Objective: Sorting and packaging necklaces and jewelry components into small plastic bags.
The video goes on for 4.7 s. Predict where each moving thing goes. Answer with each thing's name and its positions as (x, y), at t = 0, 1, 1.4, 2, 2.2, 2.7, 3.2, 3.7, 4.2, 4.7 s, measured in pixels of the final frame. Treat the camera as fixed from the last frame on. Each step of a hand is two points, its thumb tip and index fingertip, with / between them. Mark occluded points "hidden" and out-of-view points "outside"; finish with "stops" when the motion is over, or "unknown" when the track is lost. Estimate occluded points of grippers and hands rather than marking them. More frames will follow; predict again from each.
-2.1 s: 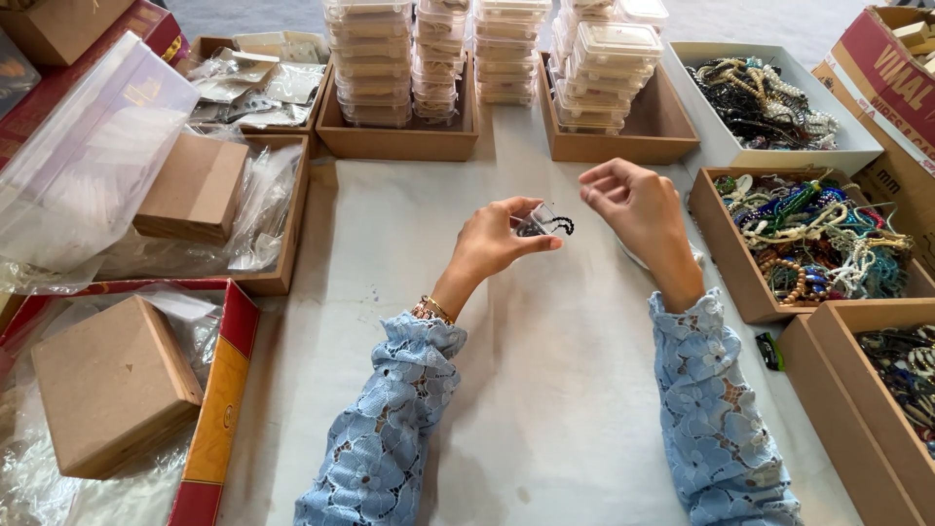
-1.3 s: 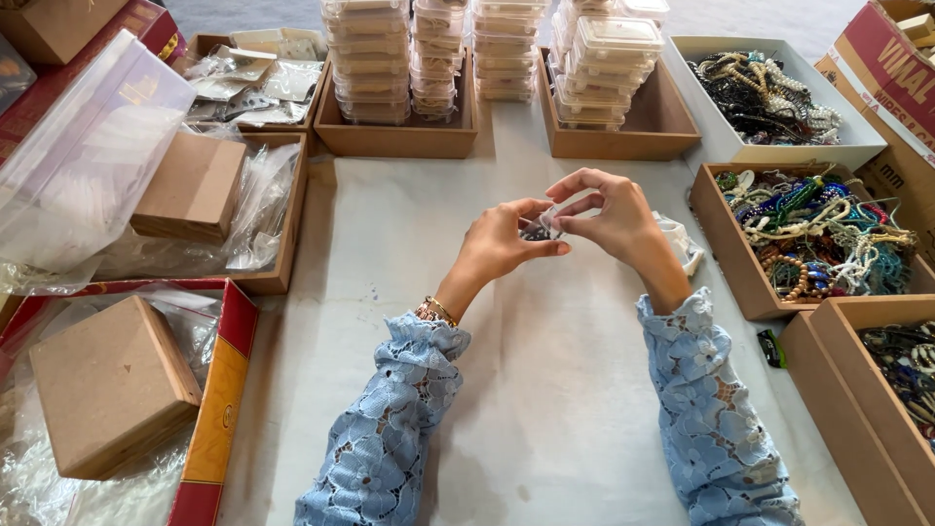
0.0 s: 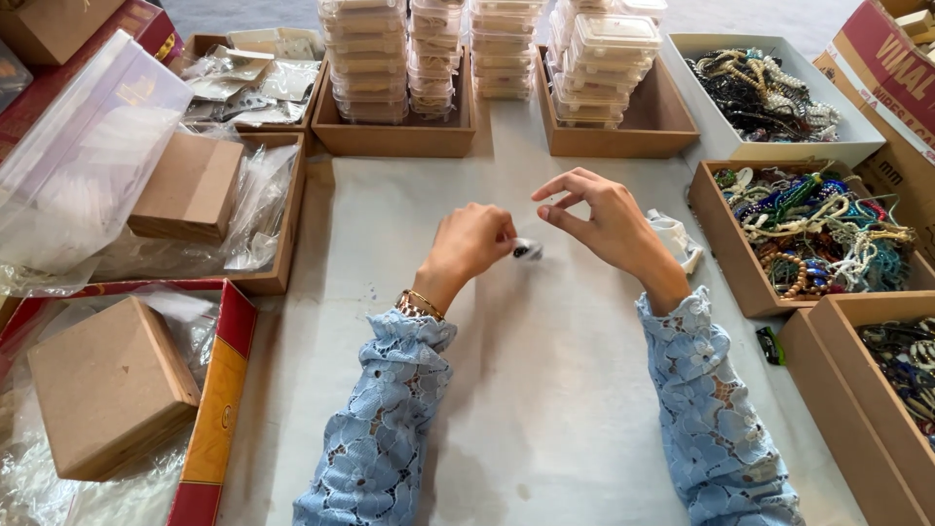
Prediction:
small clear zip bag with black bead necklace: (526, 248) (523, 239) (532, 233) (537, 207) (538, 208) (539, 210) (546, 210) (546, 215) (535, 219) (534, 218)
left hand: (508, 244)/(508, 240) (520, 216)/(519, 215) (532, 213)/(526, 214) (524, 225)/(526, 205) (527, 225)/(528, 204) (542, 236)/(530, 216) (544, 232)/(538, 214) (545, 228)/(537, 217) (538, 225)/(533, 220) (547, 227)/(546, 219)
right hand: (539, 215)/(539, 197) (530, 252)/(528, 233) (529, 255)/(529, 245) (545, 223)/(544, 213) (543, 222)/(540, 213) (543, 226)/(546, 218) (540, 216)/(549, 224) (546, 215)/(548, 209) (550, 217)/(555, 207) (556, 207)/(556, 199)

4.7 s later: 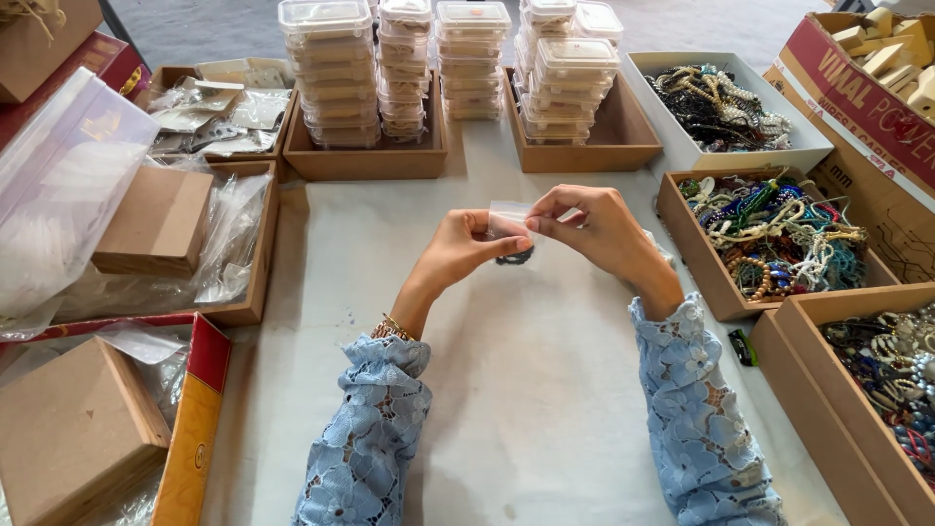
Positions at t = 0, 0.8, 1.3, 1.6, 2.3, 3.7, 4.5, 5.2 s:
small clear zip bag with black bead necklace: (511, 235) (512, 230) (512, 232) (514, 228) (510, 224) (523, 222) (512, 208) (526, 207)
left hand: (525, 243)/(524, 235) (540, 254)/(536, 247) (535, 265)/(533, 246) (538, 254)/(534, 246) (523, 222)/(523, 219) (529, 234)/(530, 224) (510, 208)/(512, 204) (503, 207)/(507, 200)
right hand: (533, 223)/(532, 216) (534, 220)/(533, 213) (532, 218)/(532, 210) (536, 213)/(537, 208) (530, 216)/(532, 207) (543, 214)/(544, 205) (523, 228)/(527, 214) (543, 204)/(536, 194)

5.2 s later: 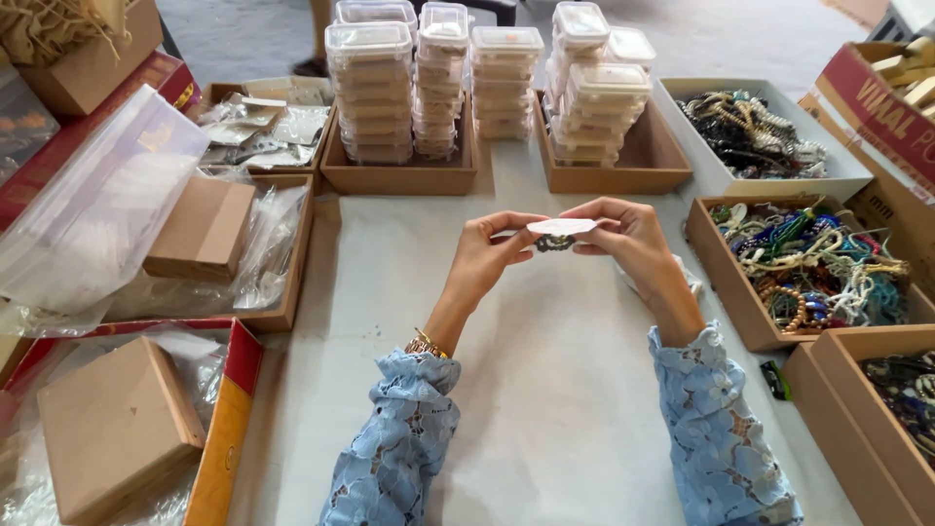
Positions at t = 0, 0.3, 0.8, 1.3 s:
left hand: (536, 233)/(539, 226) (531, 236)/(538, 223) (554, 253)/(549, 213) (541, 241)/(538, 227)

